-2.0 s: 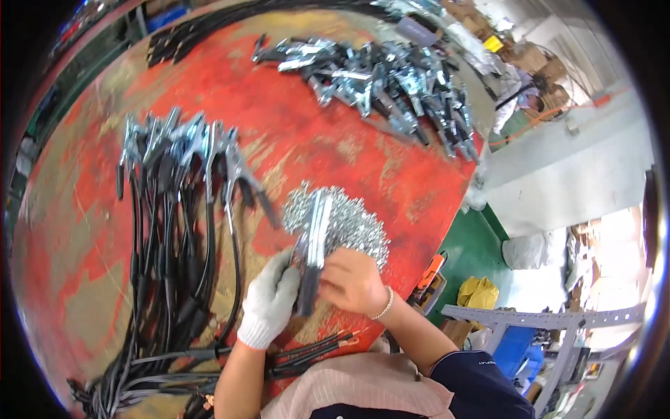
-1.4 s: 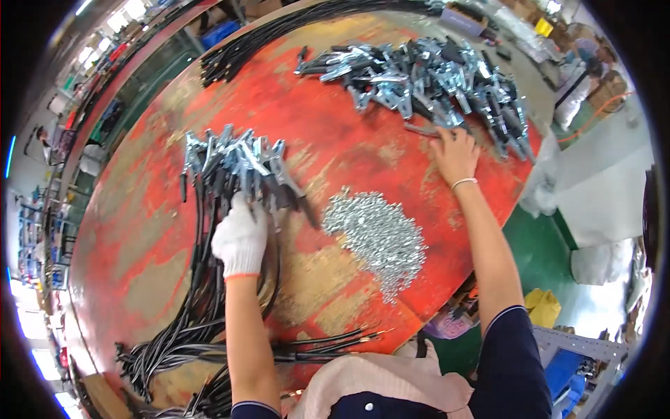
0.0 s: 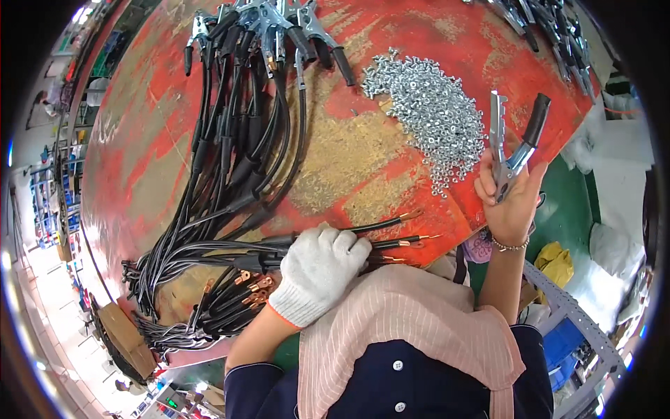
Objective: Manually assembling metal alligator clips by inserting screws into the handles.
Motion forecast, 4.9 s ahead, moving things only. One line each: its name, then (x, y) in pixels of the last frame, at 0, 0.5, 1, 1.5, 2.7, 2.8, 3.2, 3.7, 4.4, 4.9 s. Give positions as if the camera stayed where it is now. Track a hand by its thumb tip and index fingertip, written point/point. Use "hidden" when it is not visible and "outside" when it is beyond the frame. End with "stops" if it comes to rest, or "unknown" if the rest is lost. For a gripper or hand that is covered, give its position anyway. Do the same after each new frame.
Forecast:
metal alligator clip with black grip: (510, 168) (512, 161) (529, 171) (480, 175) (478, 184) (478, 183) (432, 117) (399, 93) (465, 137) (475, 147)
black cable with copper lug: (372, 225) (366, 210) (364, 151) (378, 185) (380, 184) (379, 183) (371, 137) (355, 132) (384, 154) (385, 158)
left hand: (357, 263)/(358, 247) (345, 213)/(355, 196) (372, 160)/(372, 146) (397, 189)/(389, 189) (404, 187)/(390, 192) (402, 187)/(390, 189) (385, 138)/(391, 124) (371, 123)/(386, 124) (395, 154)/(402, 140) (397, 160)/(406, 148)
right hand: (548, 161)/(499, 128) (530, 163)/(521, 129) (542, 179)/(530, 154) (491, 194)/(480, 150) (487, 202)/(485, 159) (485, 201)/(484, 158) (475, 116)/(467, 97) (405, 118)/(400, 113) (438, 151)/(437, 131) (426, 142)/(426, 128)

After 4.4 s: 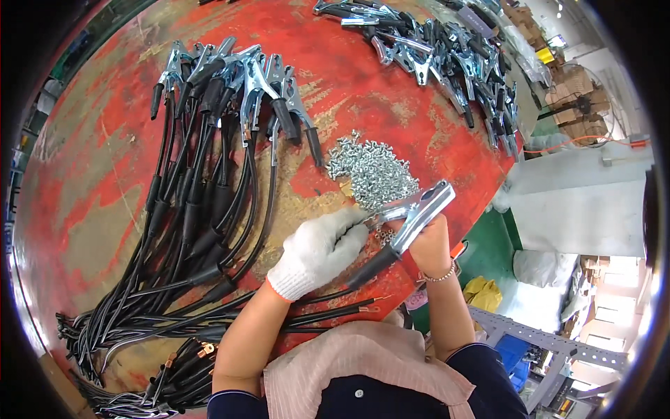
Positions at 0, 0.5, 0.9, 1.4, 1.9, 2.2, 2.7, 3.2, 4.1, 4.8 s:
metal alligator clip with black grip: (415, 215) (424, 224) (425, 222) (412, 203) (337, 167) (375, 183) (387, 183) (388, 185) (377, 188) (383, 182)
black cable with copper lug: (345, 233) (349, 237) (350, 237) (350, 228) (311, 212) (336, 219) (343, 216) (342, 219) (334, 220) (341, 215)
left hand: (358, 233)/(360, 219) (362, 239)/(366, 227) (363, 240)/(365, 228) (353, 225)/(358, 197) (327, 199)/(334, 186) (343, 215)/(346, 200) stops
right hand: (390, 226)/(389, 209) (381, 220)/(380, 207) (383, 226)/(380, 218) (391, 217)/(372, 214) (370, 230)/(371, 221) (372, 216)/(378, 207) (361, 211)/(366, 202) (359, 215)/(365, 204) (354, 212)/(360, 202) (369, 225)/(366, 209)

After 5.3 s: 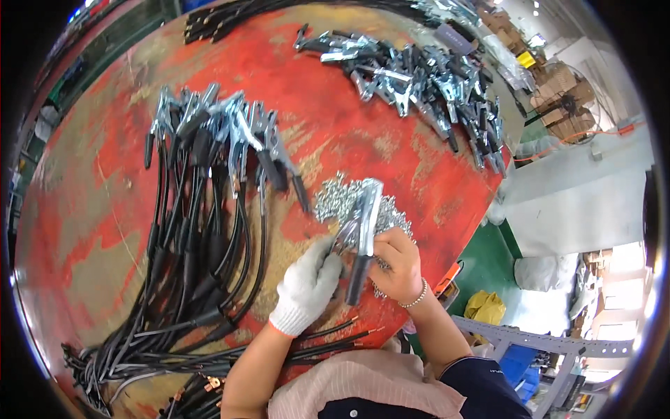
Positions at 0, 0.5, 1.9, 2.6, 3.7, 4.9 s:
metal alligator clip with black grip: (364, 225) (227, 127) (231, 142) stops
black cable with copper lug: (325, 260) (211, 182) hidden hidden hidden hidden
metal alligator clip with black grip: hidden (391, 92) (431, 251) (409, 281) (404, 290) (317, 216)
black cable with copper lug: hidden hidden (343, 313) (322, 307) (339, 298) hidden
left hand: (332, 256)/(332, 237) (221, 181)/(202, 168) (340, 319)/(340, 308) (335, 307)/(331, 309) (349, 296)/(349, 283) (306, 250)/(315, 244)
right hand: (362, 259)/(361, 247) (391, 120)/(395, 96) (448, 254)/(436, 235) (417, 279)/(413, 256) (413, 295)/(409, 266) (338, 232)/(337, 228)

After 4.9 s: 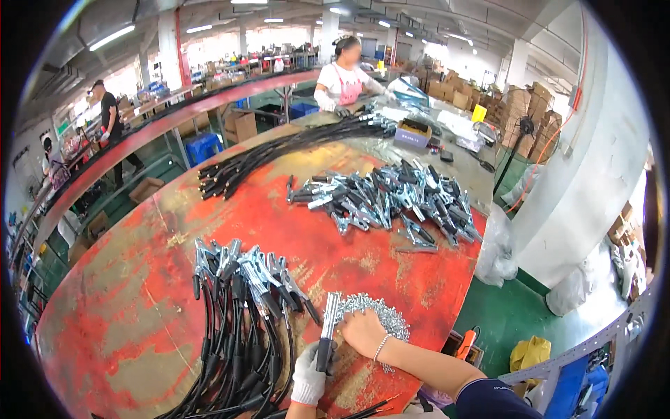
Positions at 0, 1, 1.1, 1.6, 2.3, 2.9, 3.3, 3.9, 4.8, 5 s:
metal alligator clip with black grip: (329, 325) (367, 335) (363, 337) (380, 335) (324, 323) (352, 323) (351, 324) (341, 330) (337, 327) (335, 327)
black cable with copper lug: hidden (337, 356) (335, 357) (340, 358) (314, 352) (333, 351) (333, 350) (326, 351) (323, 352) (321, 352)
left hand: (325, 349)/(332, 345) (341, 354)/(346, 347) (341, 355)/(345, 351) (346, 357)/(348, 349) (320, 344)/(324, 337) (334, 351)/(334, 341) (334, 352)/(334, 343) (330, 351)/(332, 342) stops
right hand: (349, 334)/(348, 332) (359, 342)/(350, 331) (354, 338)/(349, 331) (369, 330)/(362, 335) (375, 354)/(373, 348) (344, 345)/(343, 336) (342, 346)/(340, 339) (335, 348)/(334, 340) (337, 349)/(339, 338) (330, 348)/(333, 337)

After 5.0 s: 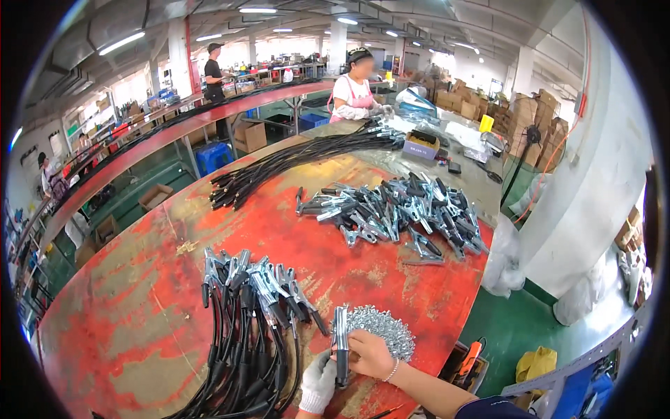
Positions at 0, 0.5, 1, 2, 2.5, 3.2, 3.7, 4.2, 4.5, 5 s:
metal alligator clip with black grip: (341, 337) (342, 337) (344, 339) (331, 330) (271, 289) stops
black cable with copper lug: (327, 361) (327, 361) (327, 363) (316, 357) (273, 331) hidden hidden hidden hidden hidden
bare metal alligator clip: (424, 261) (424, 261) (424, 261) (424, 261) (427, 270) (369, 385) (361, 388) (371, 394) (372, 397) (349, 404)
left hand: (331, 358)/(334, 350) (332, 361)/(335, 352) (333, 360)/(331, 350) (320, 356)/(313, 344) (280, 338)/(265, 318) (385, 393)/(363, 367) (376, 389)/(356, 381) (382, 398)/(361, 386) (374, 405)/(361, 389) (351, 408)/(335, 393)
right hand: (336, 357)/(339, 347) (342, 361)/(347, 350) (344, 357)/(342, 350) (394, 309)/(393, 295) (428, 277)/(430, 269) (406, 389)/(404, 369) (443, 365)/(448, 357) (446, 361)/(453, 353) (480, 347)/(481, 337) (420, 381)/(418, 368)

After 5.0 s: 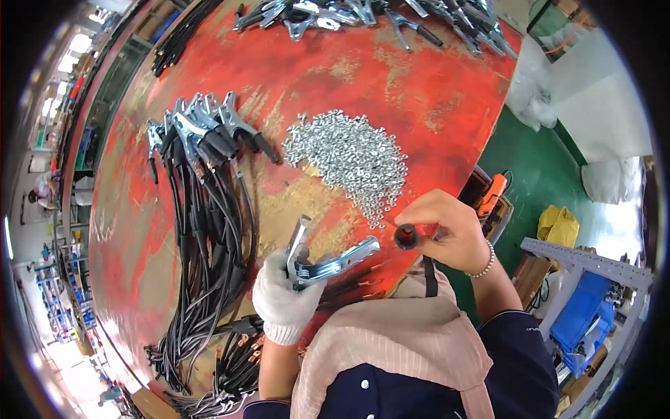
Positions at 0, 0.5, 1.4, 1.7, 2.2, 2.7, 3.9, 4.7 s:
bare metal alligator clip: (309, 270) (323, 274) (309, 252) (465, 166) (445, 162) (428, 166) (360, 220) (382, 200)
black handle sleeve: (408, 237) (380, 250) (455, 231) (474, 226) (454, 224) (417, 240) (346, 283) (381, 239)
black cable with copper lug: hidden hidden hidden (336, 284) (334, 290) (317, 240) (323, 245) (331, 227)
left hand: (318, 272)/(292, 253) (300, 270)/(303, 257) (348, 270)/(314, 212) (251, 293)/(245, 278) (332, 307)/(334, 294) (320, 254)/(314, 242) (340, 245)/(338, 250) (343, 228)/(343, 212)
right hand: (407, 239)/(399, 220) (392, 264)/(378, 246) (360, 226)/(323, 193) (496, 157)/(455, 137) (482, 162)/(446, 137) (467, 171)/(432, 149) (389, 230)/(385, 192) (391, 195)/(390, 166)

